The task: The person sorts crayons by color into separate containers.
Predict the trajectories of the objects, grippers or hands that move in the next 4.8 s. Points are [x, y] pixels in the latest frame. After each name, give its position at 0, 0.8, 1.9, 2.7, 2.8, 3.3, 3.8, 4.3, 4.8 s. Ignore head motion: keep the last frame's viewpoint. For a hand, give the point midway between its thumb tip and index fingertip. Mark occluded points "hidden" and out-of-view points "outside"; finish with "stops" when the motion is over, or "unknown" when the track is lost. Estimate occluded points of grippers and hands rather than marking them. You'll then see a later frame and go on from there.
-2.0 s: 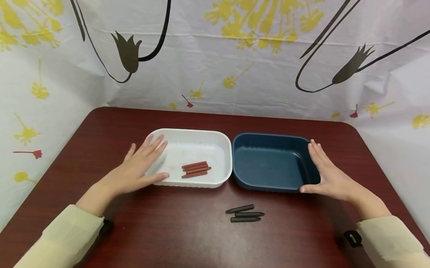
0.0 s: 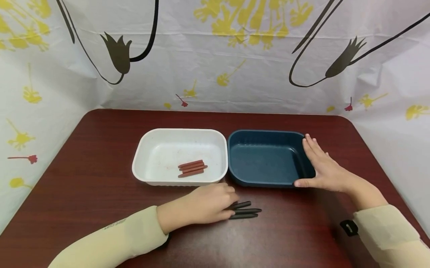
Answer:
black crayon: [239, 205] [239, 205] [245, 184] [250, 164] [251, 161] [258, 161] [257, 166] [255, 170] [253, 170]
left hand: [237, 210] [233, 210] [240, 186] [249, 167] [250, 165] [256, 164] [257, 168] [255, 166] [249, 169]

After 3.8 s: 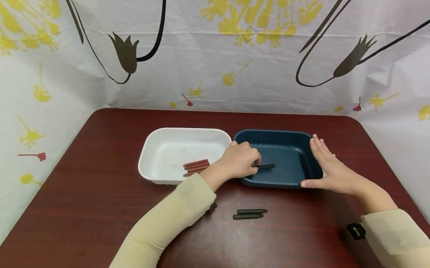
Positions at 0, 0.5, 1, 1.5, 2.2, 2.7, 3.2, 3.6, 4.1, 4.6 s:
black crayon: [252, 211] [252, 211] [252, 211] [252, 211] [252, 211] [253, 212] [252, 211] [252, 213] [255, 199] [257, 180]
left hand: [263, 169] [261, 166] [255, 169] [244, 181] [247, 211] [248, 214] [250, 214] [247, 212] [252, 200] [256, 183]

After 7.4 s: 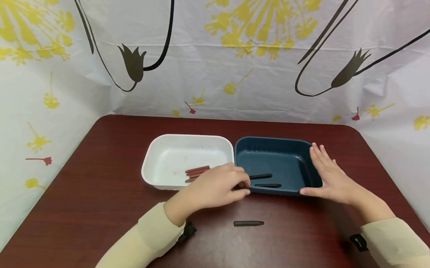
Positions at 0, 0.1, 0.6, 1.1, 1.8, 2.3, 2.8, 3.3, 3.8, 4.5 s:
black crayon: [249, 223] [249, 223] [249, 223] [250, 222] [251, 224] [256, 216] [258, 210] [261, 189] [259, 170] [259, 170]
left hand: [253, 192] [255, 197] [255, 217] [251, 226] [249, 224] [253, 218] [257, 211] [261, 190] [263, 171] [263, 170]

